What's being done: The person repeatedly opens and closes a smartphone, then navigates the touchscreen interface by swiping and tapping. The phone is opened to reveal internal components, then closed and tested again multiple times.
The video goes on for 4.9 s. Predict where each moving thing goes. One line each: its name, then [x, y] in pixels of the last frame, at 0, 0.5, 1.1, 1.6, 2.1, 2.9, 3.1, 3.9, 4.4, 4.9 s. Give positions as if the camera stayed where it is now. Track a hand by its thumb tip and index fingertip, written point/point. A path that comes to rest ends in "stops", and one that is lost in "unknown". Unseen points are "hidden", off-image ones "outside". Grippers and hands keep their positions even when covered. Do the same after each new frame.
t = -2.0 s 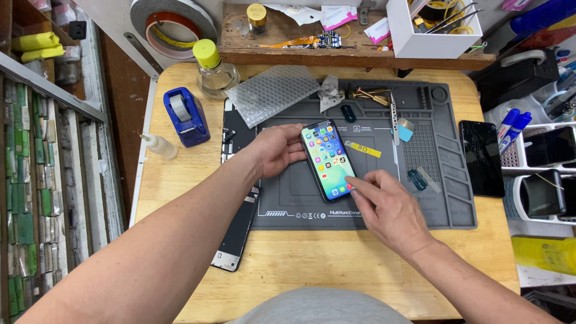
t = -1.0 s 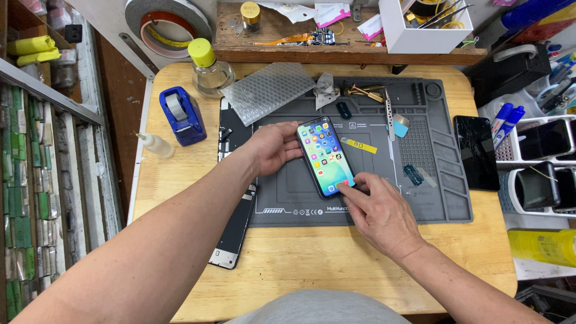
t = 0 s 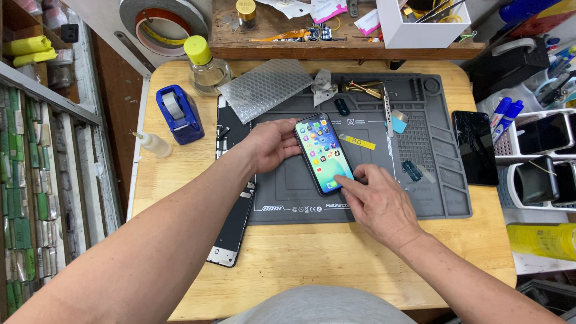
right hand: [347, 195]/[339, 181] [355, 190]/[344, 173] [352, 201]/[340, 185] [349, 191]/[335, 178] [348, 188]/[334, 174] [343, 157]/[328, 146] [340, 167]/[325, 153] [339, 141]/[324, 131] [340, 137]/[325, 127] [336, 131]/[325, 119]

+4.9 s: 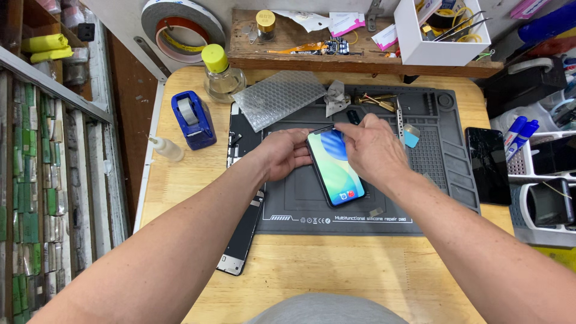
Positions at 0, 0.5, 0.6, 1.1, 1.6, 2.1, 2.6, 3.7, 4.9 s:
right hand: [347, 140]/[337, 127] [348, 138]/[335, 126] [345, 144]/[330, 132] [354, 139]/[341, 125] [357, 175]/[356, 152] [346, 188]/[351, 157] [349, 189]/[349, 157] [344, 168]/[336, 154] [350, 167]/[351, 141]

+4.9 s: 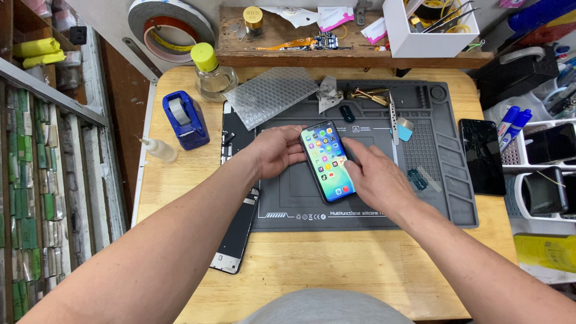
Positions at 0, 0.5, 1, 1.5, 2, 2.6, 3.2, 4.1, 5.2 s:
right hand: [346, 164]/[345, 138] [341, 140]/[337, 117] [347, 144]/[334, 138] [345, 143]/[334, 124] [340, 145]/[334, 119] [340, 159]/[325, 132] [326, 157]/[318, 135] [312, 163]/[312, 137] [306, 161]/[310, 132]

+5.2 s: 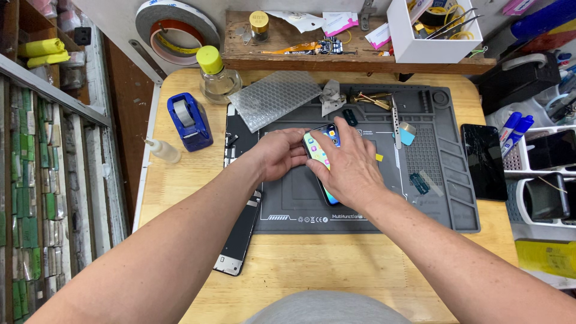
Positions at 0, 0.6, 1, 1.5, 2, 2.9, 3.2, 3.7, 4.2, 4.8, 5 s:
purple smartphone with loose display: [328, 163] [328, 162] [337, 160] [343, 150] [349, 145] [358, 141] [360, 142] [364, 160] [364, 170] stops
left hand: [301, 130]/[313, 131] [301, 129]/[312, 131] [328, 129]/[330, 123] [350, 137]/[339, 117] [343, 123]/[349, 111] [338, 119]/[353, 112] [339, 120]/[354, 117] [368, 141]/[369, 130] [369, 146]/[369, 136] [371, 151]/[368, 135] [373, 154]/[368, 135]
right hand: [310, 163]/[314, 134] [321, 195]/[340, 137] [328, 187]/[349, 137] [351, 181]/[349, 138] [367, 168]/[348, 133] [394, 162]/[383, 141] [399, 166]/[389, 145] [398, 159]/[390, 153] [402, 131]/[403, 137] [406, 128]/[403, 133] [411, 123]/[407, 128]

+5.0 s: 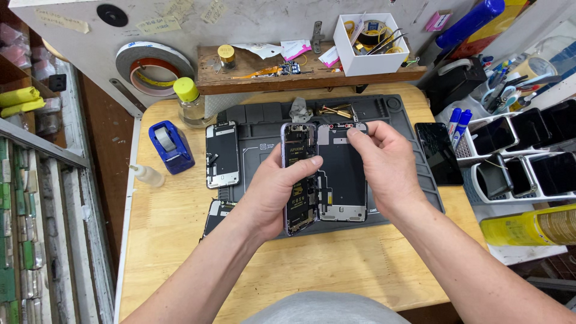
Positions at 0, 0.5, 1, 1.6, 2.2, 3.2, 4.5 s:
purple smartphone with loose display: [318, 177] [318, 177] [321, 177] [313, 176] [312, 161] [314, 170] [305, 164]
left hand: [319, 161]/[315, 145] [321, 162]/[317, 145] [319, 166]/[317, 147] [299, 137]/[318, 140] [278, 113]/[307, 127] [289, 124]/[304, 138] [270, 127]/[311, 136]
right hand: [351, 131]/[349, 135] [356, 129]/[351, 136] [346, 135]/[349, 133] [339, 143]/[342, 133] [337, 146]/[327, 135] [331, 169]/[332, 148] [294, 182]/[311, 138]

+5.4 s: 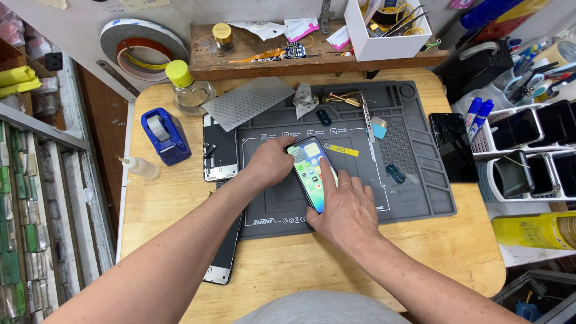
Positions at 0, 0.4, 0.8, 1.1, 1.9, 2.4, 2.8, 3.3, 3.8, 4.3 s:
left hand: [289, 158]/[292, 136] [296, 189]/[289, 137] [298, 195]/[287, 141] stops
right hand: [311, 216]/[328, 159] [298, 212]/[300, 165] [321, 180]/[322, 156] [328, 178]/[325, 150] [335, 189]/[305, 163] [335, 190]/[312, 164] [338, 188]/[316, 162] [334, 185]/[323, 156] [331, 209]/[339, 165] [339, 197]/[338, 163]

